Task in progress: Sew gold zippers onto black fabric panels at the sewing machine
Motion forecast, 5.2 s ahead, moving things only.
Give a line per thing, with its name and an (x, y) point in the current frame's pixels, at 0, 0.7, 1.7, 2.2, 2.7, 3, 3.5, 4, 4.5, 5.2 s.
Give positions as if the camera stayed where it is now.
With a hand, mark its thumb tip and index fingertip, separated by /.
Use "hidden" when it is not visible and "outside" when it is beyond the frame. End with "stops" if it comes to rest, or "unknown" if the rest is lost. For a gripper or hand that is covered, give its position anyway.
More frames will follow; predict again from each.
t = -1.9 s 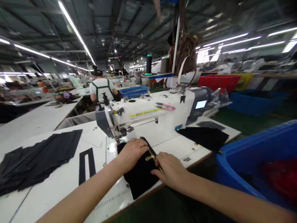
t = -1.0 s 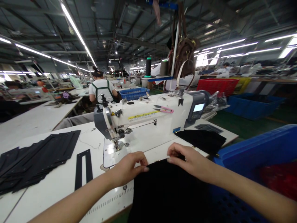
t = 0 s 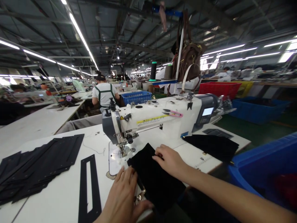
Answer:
black fabric panel with gold zipper: (155, 177) (156, 170) (152, 178) (153, 170) (152, 178) (144, 184) (145, 187) (146, 184) (146, 180) (147, 171)
black slotted zipper facing strip: (89, 187) (89, 187) (89, 187) (85, 192) (80, 213) (85, 200) (93, 201) (105, 200) (123, 177) (134, 166)
left hand: (149, 203)/(141, 173) (150, 199)/(139, 158) (149, 202)/(137, 157) outside/(95, 181) outside/(93, 209) outside/(101, 200) outside/(101, 202) (100, 179)/(107, 171) (117, 175)/(123, 171) (113, 180)/(124, 168)
right hand: (154, 157)/(157, 160) (158, 155)/(157, 154) (145, 166)/(142, 152) (146, 182)/(135, 190) (138, 170)/(132, 160) (130, 180)/(122, 167) (130, 179)/(121, 166) (130, 180)/(122, 167) (130, 178)/(121, 164) (128, 176)/(125, 161)

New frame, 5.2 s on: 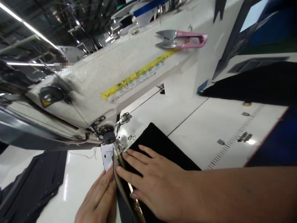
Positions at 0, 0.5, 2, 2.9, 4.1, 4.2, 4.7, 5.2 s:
black fabric panel with gold zipper: (158, 170) (158, 170) (159, 173) (148, 146) (151, 155) (148, 157) (152, 163) (147, 155)
black slotted zipper facing strip: (126, 192) (127, 193) (133, 197) (126, 171) (131, 179) (129, 187) (124, 193) (119, 184)
left hand: (113, 197)/(120, 179) (116, 196)/(122, 171) (112, 179)/(123, 164) (113, 169)/(122, 155) (113, 163)/(122, 153) (113, 169)/(122, 158) (119, 192)/(127, 177) (116, 180)/(124, 169)
right hand: (128, 196)/(117, 169) (128, 195)/(117, 169) (136, 174)/(115, 166) (135, 163)/(120, 158) (131, 159)/(117, 156) (133, 169)/(117, 165) outside (139, 211)/(127, 209)

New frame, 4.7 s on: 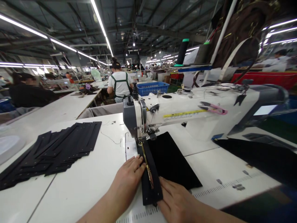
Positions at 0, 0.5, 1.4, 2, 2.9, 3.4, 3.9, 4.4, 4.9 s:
black fabric panel with gold zipper: (169, 163) (167, 157) (164, 144) (160, 147) (162, 146) (162, 140) (161, 137) stops
black slotted zipper facing strip: (148, 170) (147, 164) (145, 150) (144, 153) (145, 151) (143, 145) stops
left hand: (139, 171)/(147, 165) (140, 162)/(146, 160) (136, 154)/(143, 149) (139, 159)/(146, 153) (141, 164)/(147, 162) (140, 155)/(146, 153) (138, 154)/(144, 153) (141, 151)/(143, 152) (140, 149)/(141, 151)
right hand: (159, 199)/(146, 189) (157, 182)/(146, 180) (147, 159)/(145, 157) (147, 148)/(146, 149) (152, 165)/(146, 165) (150, 154)/(147, 158) (149, 149)/(147, 153) (148, 147)/(147, 151) (148, 146)/(145, 149)

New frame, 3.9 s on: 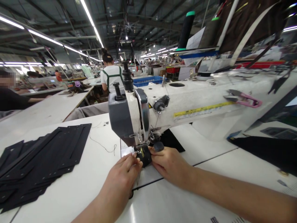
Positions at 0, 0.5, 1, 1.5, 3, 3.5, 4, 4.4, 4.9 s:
black fabric panel with gold zipper: (166, 141) (167, 140) (165, 139) (165, 139) (177, 171) (172, 168) (180, 178) (175, 182) (173, 179)
black slotted zipper facing strip: (143, 152) (142, 153) (142, 152) (142, 152) (167, 148) (168, 152) (166, 149) (166, 145) (167, 147)
left hand: (138, 169)/(145, 166) (141, 163)/(143, 164) (139, 161)/(142, 162) (137, 159)/(140, 161) (127, 177)/(135, 184) (199, 217)/(200, 190) (147, 176)/(152, 171) (133, 156)/(137, 157) (139, 164)/(142, 163)
right hand: (152, 160)/(149, 164) (150, 156)/(148, 161) (149, 154)/(147, 158) (149, 153)/(146, 156) unknown

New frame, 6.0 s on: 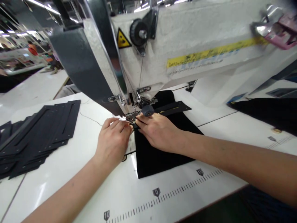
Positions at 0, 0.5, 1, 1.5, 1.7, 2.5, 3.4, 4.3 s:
black fabric panel with gold zipper: (161, 141) (164, 140) (159, 141) (151, 200) (153, 195) (166, 162) (171, 155) (172, 158)
black slotted zipper facing strip: (161, 112) (159, 113) (152, 118) (152, 148) (163, 150) (139, 165) (144, 166) (146, 162)
left hand: (132, 129)/(132, 130) (128, 127)/(130, 130) (125, 136)/(130, 135) (127, 159)/(134, 153) (140, 153)/(141, 143) (125, 176)/(129, 182) (130, 147)/(135, 145) (127, 140)/(137, 135)
right hand: (140, 130)/(137, 124) (139, 128)/(134, 124) (170, 128)/(159, 117) (151, 157)/(163, 167) (154, 154)/(165, 166) (164, 119)/(162, 122) (158, 107)/(161, 110) (142, 137)/(134, 129)

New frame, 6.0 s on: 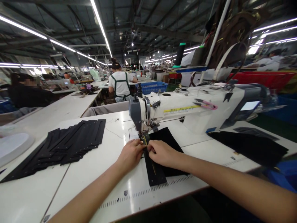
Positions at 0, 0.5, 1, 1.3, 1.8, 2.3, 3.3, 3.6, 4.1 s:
black fabric panel with gold zipper: (166, 154) (166, 151) (166, 148) (166, 150) (166, 150) (166, 148) (160, 138) (161, 137) (162, 136)
black slotted zipper facing strip: (152, 160) (151, 157) (151, 149) (149, 152) (151, 153) (151, 151) (147, 142) stops
left hand: (141, 151)/(147, 148) (146, 168)/(152, 166) (151, 158)/(147, 160) (149, 169)/(155, 168) (153, 168)/(157, 166) (150, 163)/(154, 161) (144, 145)/(148, 146) (143, 146)/(148, 145) (141, 146)/(148, 145)
right hand: (152, 152)/(150, 153) (159, 181)/(153, 171) (154, 161)/(159, 161) (157, 173)/(152, 174) (153, 156)/(148, 146) (152, 153)/(147, 144) (146, 137)/(145, 139) (148, 135)/(147, 138) (147, 132)/(148, 135)

